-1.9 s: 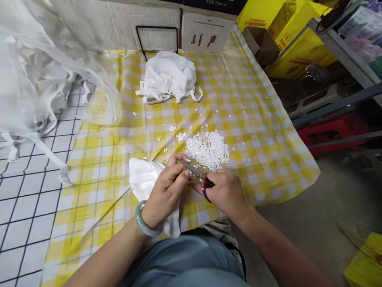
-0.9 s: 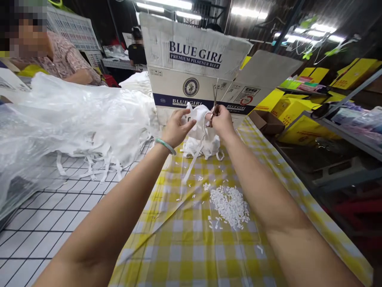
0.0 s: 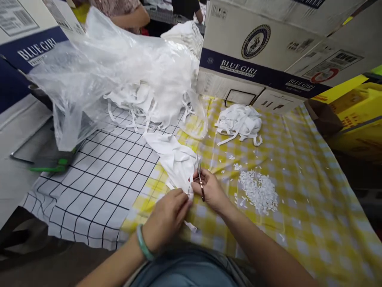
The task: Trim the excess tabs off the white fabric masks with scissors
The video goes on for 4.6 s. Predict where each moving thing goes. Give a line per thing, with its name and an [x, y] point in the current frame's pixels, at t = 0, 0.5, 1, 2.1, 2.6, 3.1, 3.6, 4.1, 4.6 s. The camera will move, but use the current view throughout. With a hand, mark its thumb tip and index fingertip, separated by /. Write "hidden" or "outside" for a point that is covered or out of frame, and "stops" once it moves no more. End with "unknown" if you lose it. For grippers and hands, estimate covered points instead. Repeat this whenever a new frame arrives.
metal scissors with copper handles: [201, 180] [205, 226] [185, 182] [225, 212] [224, 212] [237, 209] [260, 199] [199, 178] [203, 203]
white fabric mask: [178, 163] [176, 168] [173, 182] [196, 184] [199, 185] [203, 185] [197, 198] [189, 198] [186, 197]
left hand: [191, 203]/[187, 212] [197, 183]/[196, 190] [171, 199]/[183, 212] [218, 197]/[220, 212] [221, 200]/[223, 215] [234, 194]/[236, 208] [176, 191]/[179, 189] [184, 203]/[171, 207] [183, 218]/[187, 225]
right hand: [189, 186]/[196, 177] [192, 221]/[201, 212] [188, 182]/[186, 182] [209, 221]/[229, 223] [212, 218]/[229, 224] [226, 211]/[242, 227] [240, 199]/[248, 192] [202, 184]/[202, 179] [192, 211]/[196, 202]

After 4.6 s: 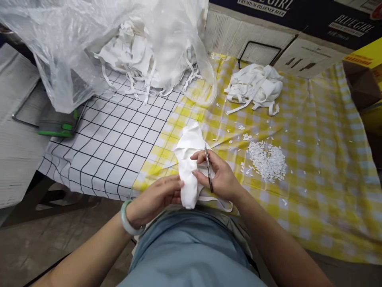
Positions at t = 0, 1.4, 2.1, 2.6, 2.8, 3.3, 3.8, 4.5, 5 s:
metal scissors with copper handles: [208, 167] [204, 175] [204, 174] [205, 172] [202, 173] [224, 172] [247, 169] [238, 173] [239, 173]
white fabric mask: [190, 161] [190, 162] [190, 166] [189, 171] [189, 173] [198, 158] [208, 152] [212, 147] [216, 147]
left hand: [187, 179]/[192, 186] [173, 191]/[173, 189] [181, 204]/[180, 207] [174, 198]/[181, 214] [176, 226]/[177, 230] [215, 181]/[211, 198] [227, 150]/[229, 162] [233, 160]/[238, 171] [238, 161]/[244, 172]
right hand: [196, 174]/[201, 165] [196, 181]/[195, 179] [196, 180]/[196, 177] [196, 178]/[196, 175] [193, 183]/[195, 178] [205, 178]/[210, 174] [226, 169]/[233, 163] [224, 179]/[243, 183] [225, 178]/[244, 185]

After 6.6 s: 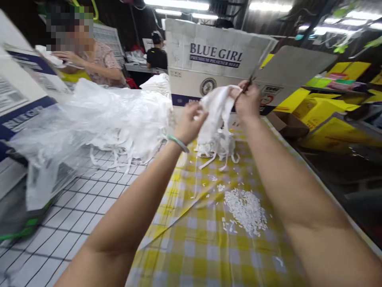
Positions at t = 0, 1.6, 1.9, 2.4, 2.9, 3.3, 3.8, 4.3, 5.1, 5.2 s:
metal scissors with copper handles: [247, 85] [203, 253] [146, 226] [200, 238] [165, 206] [174, 206] [171, 275] [213, 246] [215, 243] [217, 241]
white fabric mask: hidden [157, 196] [153, 207] [165, 235] [151, 227] [149, 229] [158, 233] [173, 222] [178, 220] [178, 219]
left hand: [206, 119]/[206, 117] [159, 232]/[167, 239] [147, 260]/[139, 284] [168, 275]/outside [144, 277]/[155, 256] [151, 269]/[160, 272] [161, 233]/[167, 244] [204, 233]/[206, 246] [209, 229]/[211, 241] [212, 229]/[214, 241]
right hand: [229, 97]/[236, 93] [178, 259]/[188, 255] [162, 214]/[153, 217] [182, 243]/[185, 245] [161, 213]/[161, 208] [154, 217]/[165, 209] [154, 273]/[163, 262] [200, 263]/[221, 260] [204, 253]/[222, 256] [207, 250]/[226, 259]

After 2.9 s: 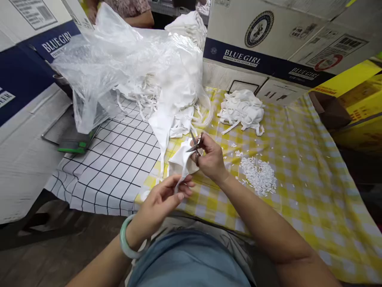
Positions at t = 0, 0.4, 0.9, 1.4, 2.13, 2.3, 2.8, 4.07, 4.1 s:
metal scissors with copper handles: [197, 147] [210, 146] [196, 196] [228, 190] [229, 189] [231, 188] [254, 189] [211, 164] [212, 162]
white fabric mask: [184, 159] [186, 158] [195, 162] [200, 163] [203, 163] [204, 162] [203, 166] [196, 176] [196, 175]
left hand: [181, 189]/[187, 180] [188, 184]/[193, 189] [197, 162]/[202, 171] [225, 177]/[226, 186] [229, 176]/[230, 185] [231, 177]/[232, 186] [243, 187]/[242, 193] [193, 152]/[194, 154] [189, 152]/[190, 153]
right hand: [192, 152]/[194, 147] [191, 151]/[200, 147] [185, 191]/[189, 189] [217, 197]/[233, 200] [219, 193]/[234, 199] [222, 192]/[236, 201] [240, 189]/[248, 197] [202, 166]/[205, 163] [201, 165]/[203, 163]

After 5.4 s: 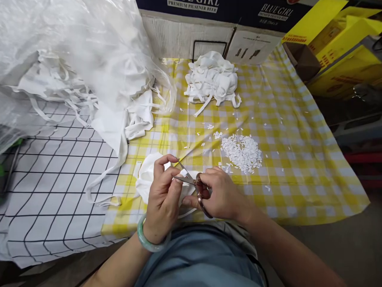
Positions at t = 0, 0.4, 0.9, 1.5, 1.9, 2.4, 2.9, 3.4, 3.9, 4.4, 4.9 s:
metal scissors with copper handles: [196, 183] [195, 181] [211, 177] [200, 188] [200, 187] [203, 185] [215, 177] [182, 92] [205, 136] [216, 159] [178, 154]
white fabric mask: [154, 179] [155, 177] [162, 176] [153, 183] [154, 181] [157, 180] [147, 180] [149, 110] [207, 59] hidden hidden
white fabric mask: [111, 126] [111, 126] [111, 126] [111, 126] [111, 126] [111, 126] [111, 126] [111, 126] [111, 126] [109, 128] [130, 157]
left hand: [178, 175]/[187, 183] [181, 174]/[190, 184] [202, 168]/[206, 180] [184, 180]/[187, 196] [188, 182]/[193, 197] [193, 179]/[199, 192] [132, 181]/[137, 180] [145, 80]/[140, 77] [219, 119]/[219, 113] [117, 158]/[109, 166] [136, 198]/[149, 204]
right hand: [183, 201]/[203, 195] [182, 199]/[202, 195] [201, 185]/[219, 193] [184, 215]/[206, 201] [189, 209]/[211, 201] [191, 201]/[214, 200] [202, 189]/[212, 176] [159, 106]/[170, 97] unknown

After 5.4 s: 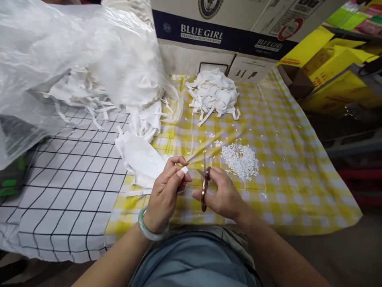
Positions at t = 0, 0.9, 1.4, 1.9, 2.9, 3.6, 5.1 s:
metal scissors with copper handles: [205, 179] [205, 186] [207, 186] [216, 187] [215, 188] [235, 176] [161, 156]
white fabric mask: [142, 161] [159, 160] [161, 160] [169, 162] [170, 161] [168, 168] [129, 185]
left hand: [184, 170]/[190, 182] [195, 176]/[199, 188] [200, 176]/[203, 188] [210, 174]/[213, 187] [211, 176]/[213, 190] [218, 198]/[219, 201] [137, 196]/[138, 197]
right hand: [191, 192]/[203, 189] [202, 198]/[216, 200] [204, 196]/[218, 201] [211, 197]/[225, 203] [207, 199]/[222, 202] [219, 181]/[221, 185] [143, 179]/[157, 167]

